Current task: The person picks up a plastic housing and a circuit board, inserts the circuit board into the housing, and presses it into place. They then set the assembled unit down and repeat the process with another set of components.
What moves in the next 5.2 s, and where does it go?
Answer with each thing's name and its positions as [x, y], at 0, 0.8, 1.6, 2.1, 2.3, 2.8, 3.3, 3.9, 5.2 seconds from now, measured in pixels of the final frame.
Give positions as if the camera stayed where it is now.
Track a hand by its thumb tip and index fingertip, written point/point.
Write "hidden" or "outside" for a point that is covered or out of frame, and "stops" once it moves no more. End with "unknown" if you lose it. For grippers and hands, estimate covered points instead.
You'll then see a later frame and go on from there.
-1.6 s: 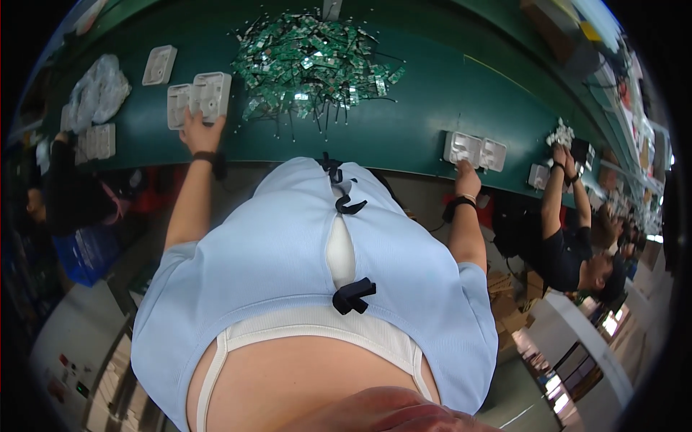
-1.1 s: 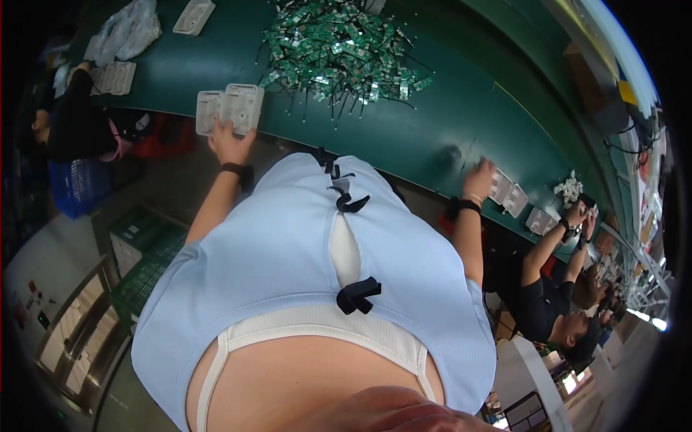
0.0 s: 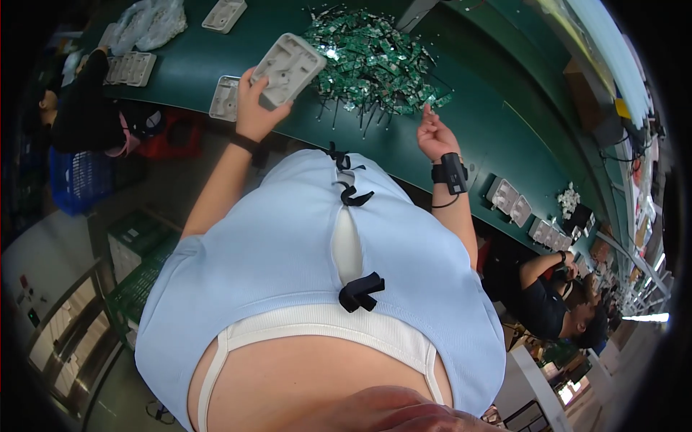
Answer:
white plastic housing: [289, 69] [384, 79] [376, 81] [363, 84] [360, 86] [347, 89] [344, 77] [318, 83] [487, 181]
green circuit board with wire: [439, 102] [425, 69] [390, 68] [383, 68] [382, 72] [374, 74] [350, 110] [326, 116] [479, 192]
left hand: [286, 105]/[270, 73] [358, 115]/[360, 44] [355, 120]/[347, 51] [341, 117]/[339, 50] [337, 120]/[340, 52] [333, 119]/[325, 58] [332, 111]/[314, 54] [315, 117]/[297, 61] [245, 116]/[214, 104]
right hand: [436, 114]/[431, 108] [388, 89]/[387, 85] [364, 94]/[365, 87] [395, 75]/[405, 63] [389, 72]/[399, 64] [375, 90]/[386, 82] [357, 117]/[356, 108] [329, 113]/[330, 106] [478, 193]/[479, 188]

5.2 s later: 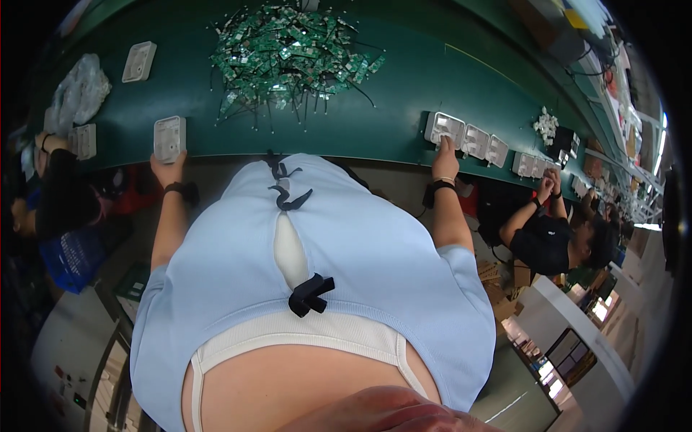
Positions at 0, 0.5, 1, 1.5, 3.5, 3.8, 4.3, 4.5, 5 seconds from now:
white plastic housing: [169, 139] [197, 148] [209, 137] [234, 97] [209, 132] [206, 123] [205, 117] [208, 119] [225, 104]
green circuit board with wire: hidden [371, 44] [358, 32] [309, 60] [232, 104] [232, 119] [232, 139] [241, 139] [249, 129]
left hand: [183, 150]/[154, 150] [206, 173]/[170, 158] [217, 168]/[179, 143] [250, 123]/[215, 67] [236, 147]/[211, 90] [235, 136]/[200, 90] [238, 132]/[202, 88] [242, 133]/[212, 84] [252, 128]/[233, 78]
right hand: [439, 145]/[438, 140] [369, 44]/[370, 36] [368, 38]/[364, 41] [281, 86]/[276, 77] [277, 96]/[254, 94] [262, 128]/[244, 125] [256, 134]/[245, 126] [258, 132]/[250, 120] [264, 121]/[260, 117]

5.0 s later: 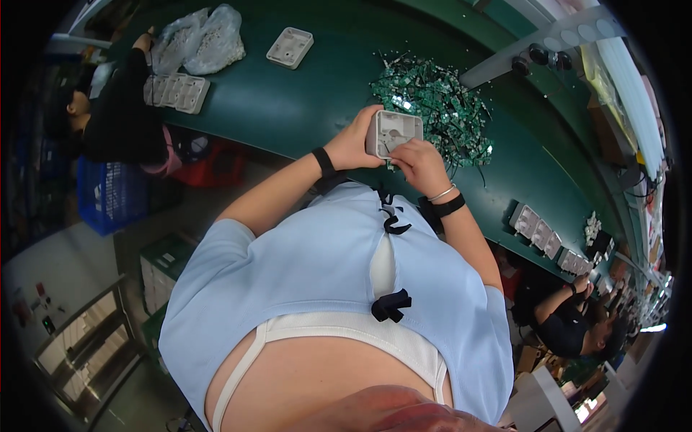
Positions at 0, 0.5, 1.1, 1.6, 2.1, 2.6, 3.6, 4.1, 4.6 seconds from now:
white plastic housing: [396, 135] [467, 201] [498, 209] stops
white plastic housing: [290, 48] [289, 53] [285, 53] [360, 118] [458, 160] [489, 166] [502, 178] [466, 187] [459, 189]
green circuit board with wire: [391, 164] [455, 226] [486, 225] hidden hidden hidden [501, 224] stops
green circuit board with wire: hidden hidden hidden [476, 189] [473, 169] [495, 159] [452, 139] [440, 138] [425, 146]
left hand: [382, 163]/[381, 108] [294, 79]/[263, 58] [292, 67]/[258, 61] [333, 142]/[317, 104] [403, 175]/[395, 119] [431, 173]/[425, 115] [438, 177]/[439, 124] [421, 184]/[421, 127] [408, 189]/[414, 134]
right hand: [396, 162]/[394, 156] [458, 224]/[456, 219] [492, 224]/[488, 221] [472, 192]/[476, 184] [470, 172]/[467, 171] [470, 158]/[469, 156] [445, 163]/[448, 159] [449, 148]/[450, 140] [431, 153]/[431, 147]

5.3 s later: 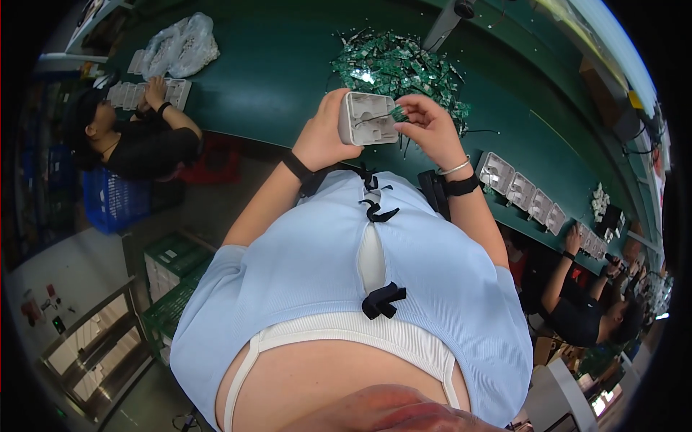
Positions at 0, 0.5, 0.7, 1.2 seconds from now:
white plastic housing: [370, 119] [378, 109] [384, 109] [410, 145]
green circuit board with wire: [398, 112] [385, 142] [385, 141] [398, 168]
left hand: [358, 145]/[348, 91] [368, 140]/[349, 83] [373, 140]/[357, 84] [388, 159]/[400, 111]
right hand: [396, 124]/[398, 112] [386, 148]/[381, 134] [388, 145]/[388, 131] [403, 169]/[403, 161]

